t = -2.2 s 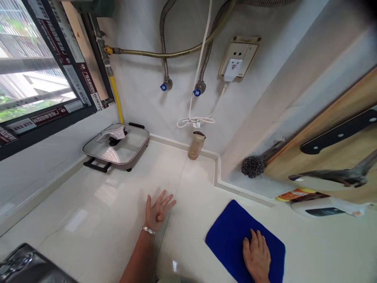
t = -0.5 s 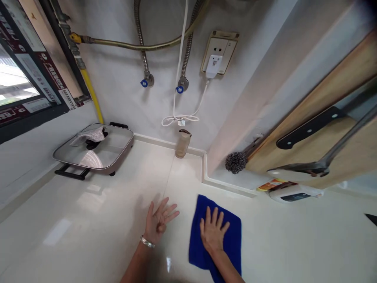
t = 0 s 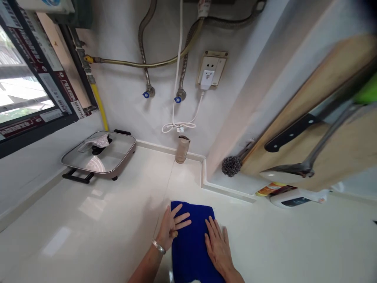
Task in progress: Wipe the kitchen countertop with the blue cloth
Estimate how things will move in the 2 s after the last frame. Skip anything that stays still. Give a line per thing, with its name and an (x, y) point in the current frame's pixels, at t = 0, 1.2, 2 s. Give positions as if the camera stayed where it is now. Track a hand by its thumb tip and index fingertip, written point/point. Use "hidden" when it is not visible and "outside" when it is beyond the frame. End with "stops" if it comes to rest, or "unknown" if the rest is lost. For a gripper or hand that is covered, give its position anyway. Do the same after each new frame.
blue cloth: (193, 242) (196, 243) (201, 241)
right hand: (206, 235)/(205, 220) (215, 236)/(214, 236) (193, 237)/(192, 219)

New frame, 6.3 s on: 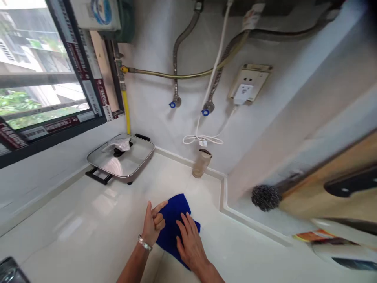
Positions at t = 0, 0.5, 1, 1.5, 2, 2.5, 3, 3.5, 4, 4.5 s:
blue cloth: (177, 228) (188, 245) (203, 264) outside outside outside outside outside (272, 249) (222, 276)
left hand: (151, 201)/(165, 207) (147, 208)/(160, 203) (155, 215)/(170, 211) (160, 219)/(177, 216) (168, 222)/(182, 221) (178, 227)/(190, 230) (188, 232)/(197, 231) (234, 269)/(230, 253) (251, 240)/(246, 232) (217, 266)/(218, 264)

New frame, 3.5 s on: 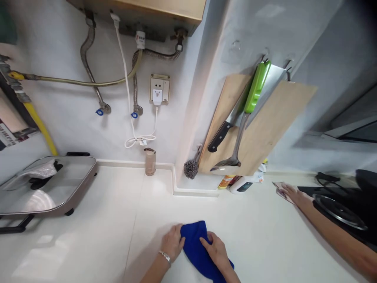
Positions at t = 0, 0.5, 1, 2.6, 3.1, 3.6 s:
blue cloth: (200, 248) (197, 205) (179, 249) (121, 187) (121, 182) (154, 218)
left hand: (187, 237)/(184, 227) (183, 207)/(181, 203) (172, 243)/(174, 241) (140, 184)/(134, 176) (138, 178)/(134, 172) (171, 224)/(168, 208)
right hand: (202, 237)/(204, 236) (212, 213)/(213, 208) (209, 269)/(199, 263) unknown

